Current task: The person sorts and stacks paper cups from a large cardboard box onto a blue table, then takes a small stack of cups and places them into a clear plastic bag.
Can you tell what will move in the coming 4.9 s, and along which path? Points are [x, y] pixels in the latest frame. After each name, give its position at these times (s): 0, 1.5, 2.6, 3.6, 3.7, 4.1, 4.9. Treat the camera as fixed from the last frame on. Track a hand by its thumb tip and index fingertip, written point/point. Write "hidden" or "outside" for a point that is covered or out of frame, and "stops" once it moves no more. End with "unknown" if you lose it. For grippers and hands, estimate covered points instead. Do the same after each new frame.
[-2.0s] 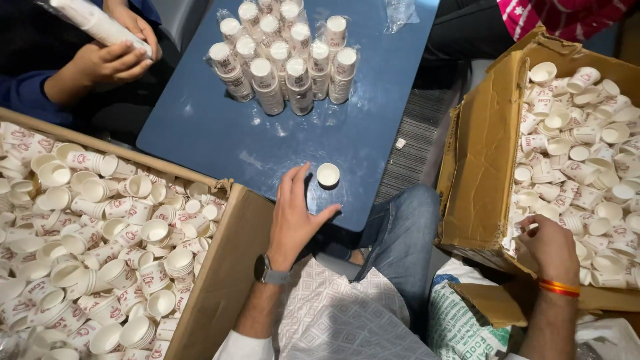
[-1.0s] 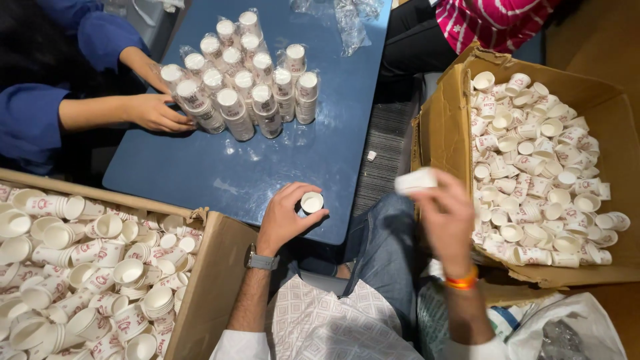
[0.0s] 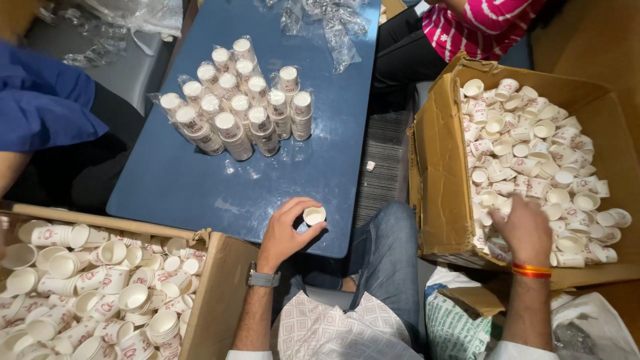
few nested paper cups: hidden hidden hidden [328, 252] [309, 262] [271, 253] hidden
left hand: [326, 226]/[318, 204] [326, 230]/[318, 204] [321, 226]/[312, 202] [322, 272]/[306, 232] [318, 281]/[306, 245] [282, 264]/[265, 239] [320, 225]/[305, 204]
right hand: [484, 214]/[498, 199] [405, 213]/[408, 204] [488, 231]/[503, 215] [349, 259]/[348, 247] [326, 274]/[321, 263] [311, 220]/[309, 209] [472, 259]/[470, 236]

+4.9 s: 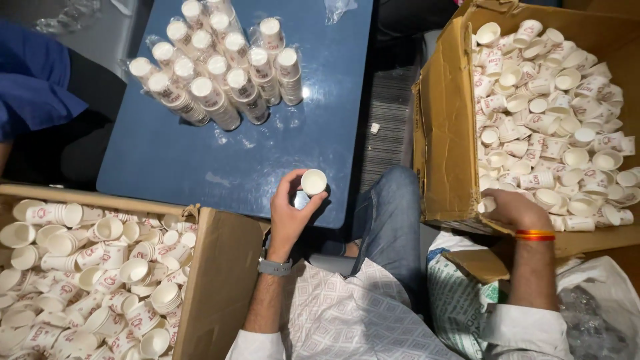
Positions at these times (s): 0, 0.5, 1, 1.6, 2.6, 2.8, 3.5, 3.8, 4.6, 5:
white printed paper cup: [487, 205] [507, 168] [312, 183] hidden hidden hidden hidden hidden hidden hidden
white printed paper cup: hidden hidden hidden hidden [523, 171] [410, 173] [313, 187] hidden hidden hidden
few nested paper cups: hidden hidden hidden hidden hidden hidden hidden hidden [490, 189] [512, 140]
right hand: [484, 217]/[483, 194] [488, 175]/[504, 158] [311, 191]/[303, 167] [320, 201]/[316, 159] [505, 170]/[533, 156] [396, 175]/[408, 154] [300, 199]/[307, 180] [359, 180]/[367, 136] [484, 203]/[489, 185] [513, 159]/[535, 145]

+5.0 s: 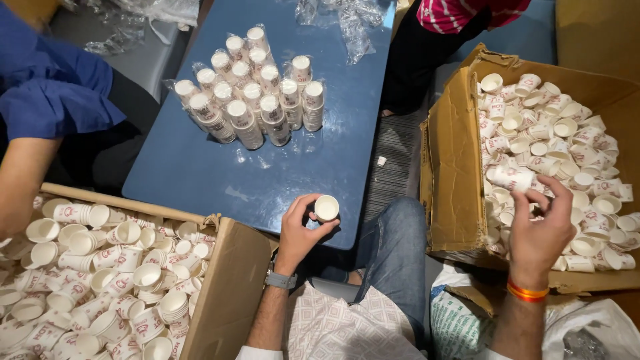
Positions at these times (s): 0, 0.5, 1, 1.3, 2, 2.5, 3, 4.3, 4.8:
few nested paper cups: [510, 178] [306, 264] [293, 246] [299, 214] hidden hidden hidden hidden hidden
few nested paper cups: hidden hidden hidden hidden hidden [523, 222] [340, 250] [302, 240] [298, 235]
left hand: [336, 222]/[319, 195] [321, 271]/[314, 240] [303, 251]/[290, 227] [313, 224]/[294, 212] [336, 215]/[323, 203] [326, 227]/[288, 185] [360, 268]/[349, 232] [301, 242]/[309, 225] [302, 242]/[303, 221]
right hand: [512, 196]/[532, 184] [327, 265]/[326, 243] [333, 210]/[335, 192] [329, 219]/[327, 196] [487, 253]/[483, 234] [529, 221]/[535, 220] [361, 245]/[358, 229] [327, 225]/[312, 205] [317, 241]/[312, 233]

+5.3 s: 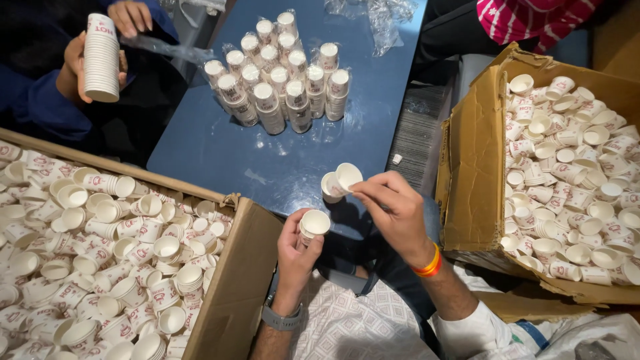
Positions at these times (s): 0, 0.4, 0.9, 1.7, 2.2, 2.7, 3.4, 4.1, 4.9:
growing stack of paper cups: [332, 188] [332, 188] [332, 188] [332, 188] [332, 188] [332, 188] [332, 188] [338, 200] [332, 198]
few nested paper cups: [313, 227] [304, 207] [342, 194] hidden hidden hidden hidden hidden hidden
few nested paper cups: hidden hidden hidden hidden [435, 234] [334, 227] [297, 193] [339, 193] hidden
left hand: [322, 236]/[315, 213] [317, 217]/[302, 195] [351, 205]/[336, 183] [352, 206]/[336, 185] [350, 245]/[343, 217] [337, 243]/[333, 215] [312, 202]/[296, 182] [350, 207]/[335, 182] [351, 205]/[335, 185]
right hand: [352, 201]/[350, 192] [359, 207]/[349, 191] [479, 221]/[484, 211] [549, 274]/[549, 265] [465, 250]/[466, 237] [361, 239]/[359, 228] [369, 202]/[352, 186] [509, 258]/[515, 243] [513, 241]/[519, 239]

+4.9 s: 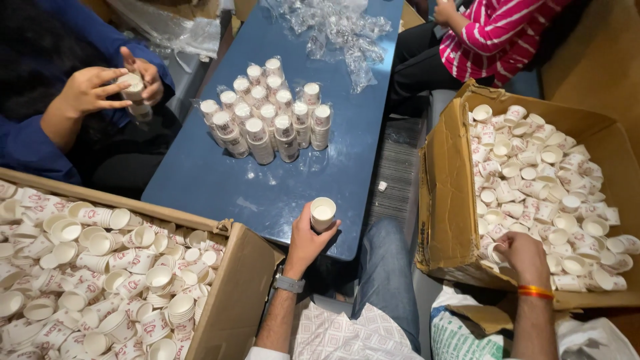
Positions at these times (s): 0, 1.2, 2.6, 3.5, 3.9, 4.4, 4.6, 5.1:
growing stack of paper cups: [322, 215] [319, 208] [315, 221] [312, 228] [318, 216] [316, 215] [316, 214] [322, 212]
few nested paper cups: [497, 252] [347, 223] hidden hidden hidden hidden hidden hidden
white printed paper cup: hidden [318, 232] [280, 186] stops
clear plastic bag: hidden hidden hidden hidden hidden [350, 63] [360, 86] [378, 143]
left hand: [340, 220]/[324, 203] [326, 246]/[312, 216] [318, 240]/[305, 214] [328, 229]/[315, 212] [332, 220]/[315, 204] [331, 220]/[314, 202] [336, 226]/[307, 196] [296, 258]/[286, 241]
right hand: [494, 246]/[499, 243] [359, 212]/[359, 202] [320, 236]/[321, 214] [326, 231]/[319, 237] [376, 131]/[379, 124] [356, 80]/[358, 72] [370, 99]/[371, 101] [385, 170]/[386, 168]

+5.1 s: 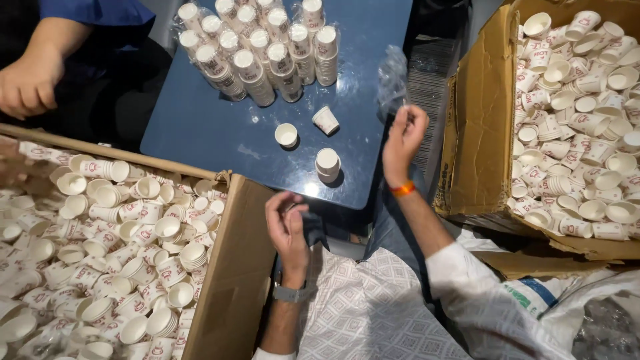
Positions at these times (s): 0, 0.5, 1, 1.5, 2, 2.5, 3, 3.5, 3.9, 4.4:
growing stack of paper cups: [327, 165] [327, 165] [327, 165] [327, 165] [329, 163] [352, 181] [359, 190] [335, 215] [335, 195] [361, 218]
clear plastic bag: [392, 80] [350, 221] [295, 194] [322, 136] [326, 146] [361, 153] [358, 164] [330, 201] [346, 197] [368, 212]
left hand: [298, 213]/[289, 193] [320, 223]/[337, 215] [309, 178]/[313, 170] [309, 162]/[306, 152] [317, 172]/[318, 160] [355, 207]/[340, 160] [351, 203]/[364, 182] [308, 208]/[326, 171] [372, 218]/[365, 196] [355, 254]/[349, 202]
right hand: [399, 112]/[400, 110] [371, 230]/[363, 222] [342, 171]/[347, 166] [340, 148]/[346, 145] [346, 159]/[349, 156] [359, 185]/[362, 174] [353, 215]/[375, 193] [371, 223]/[374, 208] [360, 219]/[378, 220] [374, 229]/[385, 162]

